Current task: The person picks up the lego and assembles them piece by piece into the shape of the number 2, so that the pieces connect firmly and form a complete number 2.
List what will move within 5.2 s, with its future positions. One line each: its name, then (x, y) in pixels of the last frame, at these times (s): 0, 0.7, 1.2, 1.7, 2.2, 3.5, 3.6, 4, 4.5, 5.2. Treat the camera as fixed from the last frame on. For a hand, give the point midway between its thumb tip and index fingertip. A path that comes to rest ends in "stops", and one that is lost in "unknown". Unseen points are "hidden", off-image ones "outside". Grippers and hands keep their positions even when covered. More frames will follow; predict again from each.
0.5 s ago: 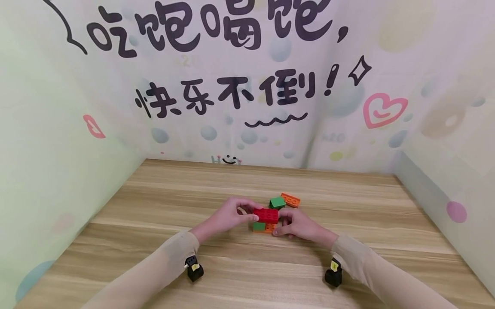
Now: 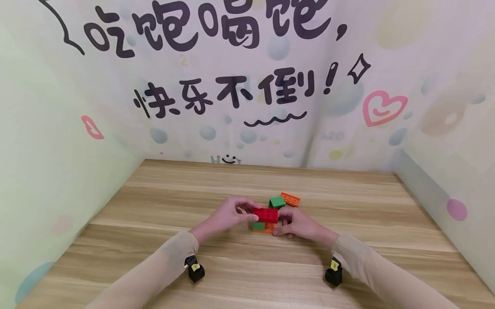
green square lego brick: (277, 202) (277, 202) (277, 202) (277, 202) (277, 202) (277, 203) (277, 202) (280, 199) (283, 192) (285, 188)
right hand: (271, 226) (271, 226) (272, 227) (280, 219) (284, 202) (278, 202) (278, 202) (280, 198) (284, 192) (285, 187)

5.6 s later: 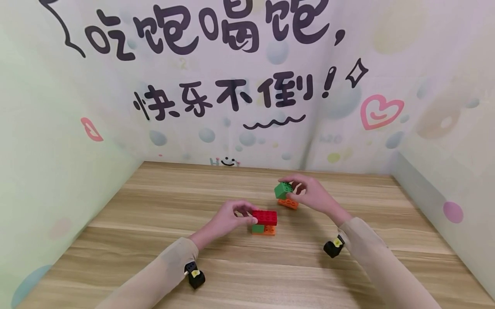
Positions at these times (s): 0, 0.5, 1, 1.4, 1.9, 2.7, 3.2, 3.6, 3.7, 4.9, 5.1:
green square lego brick: (283, 191) (281, 192) (278, 195) (276, 197) (274, 200) (273, 203) (272, 205) (272, 208) stops
right hand: (282, 188) (278, 189) (275, 191) (274, 195) (273, 198) (271, 201) (270, 204) stops

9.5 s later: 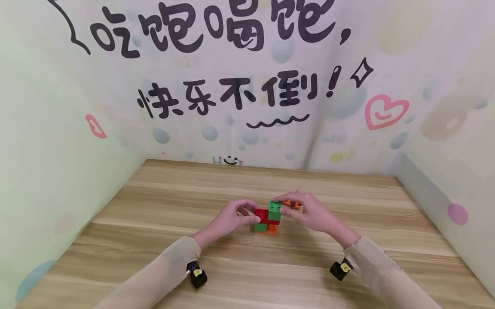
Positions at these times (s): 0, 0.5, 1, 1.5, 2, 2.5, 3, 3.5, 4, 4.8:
flat orange lego plate: (292, 204) (292, 204) (292, 204) (292, 204) (292, 204) (292, 204) (289, 200) (289, 199) (291, 194) (289, 191)
right hand: (275, 206) (275, 202) (280, 189) (282, 187) (283, 188) (283, 192) (282, 198) (281, 200) (282, 196) (280, 191)

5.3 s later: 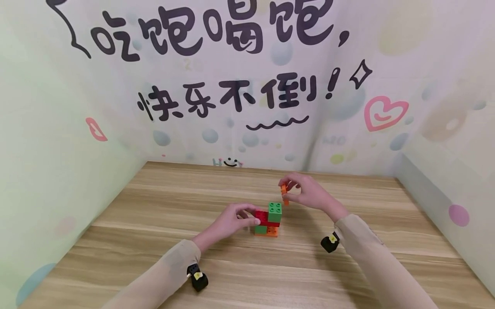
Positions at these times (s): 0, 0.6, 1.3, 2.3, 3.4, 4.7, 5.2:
flat orange lego plate: (285, 194) (280, 192) (276, 188) (270, 200) (268, 205) stops
right hand: (280, 191) (278, 190) (278, 188) (274, 201) (276, 203) stops

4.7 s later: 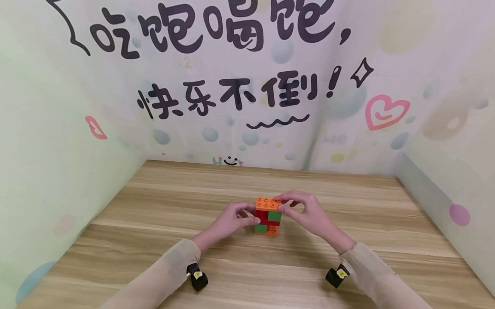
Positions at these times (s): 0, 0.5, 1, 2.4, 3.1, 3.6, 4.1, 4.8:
green square lego brick: (274, 216) (274, 216) (274, 216) (274, 216) (274, 216) (274, 216) (274, 216) (273, 205)
flat orange lego plate: (268, 204) (269, 205) (268, 204) (269, 204) (268, 204) (269, 205) (268, 205) (269, 193)

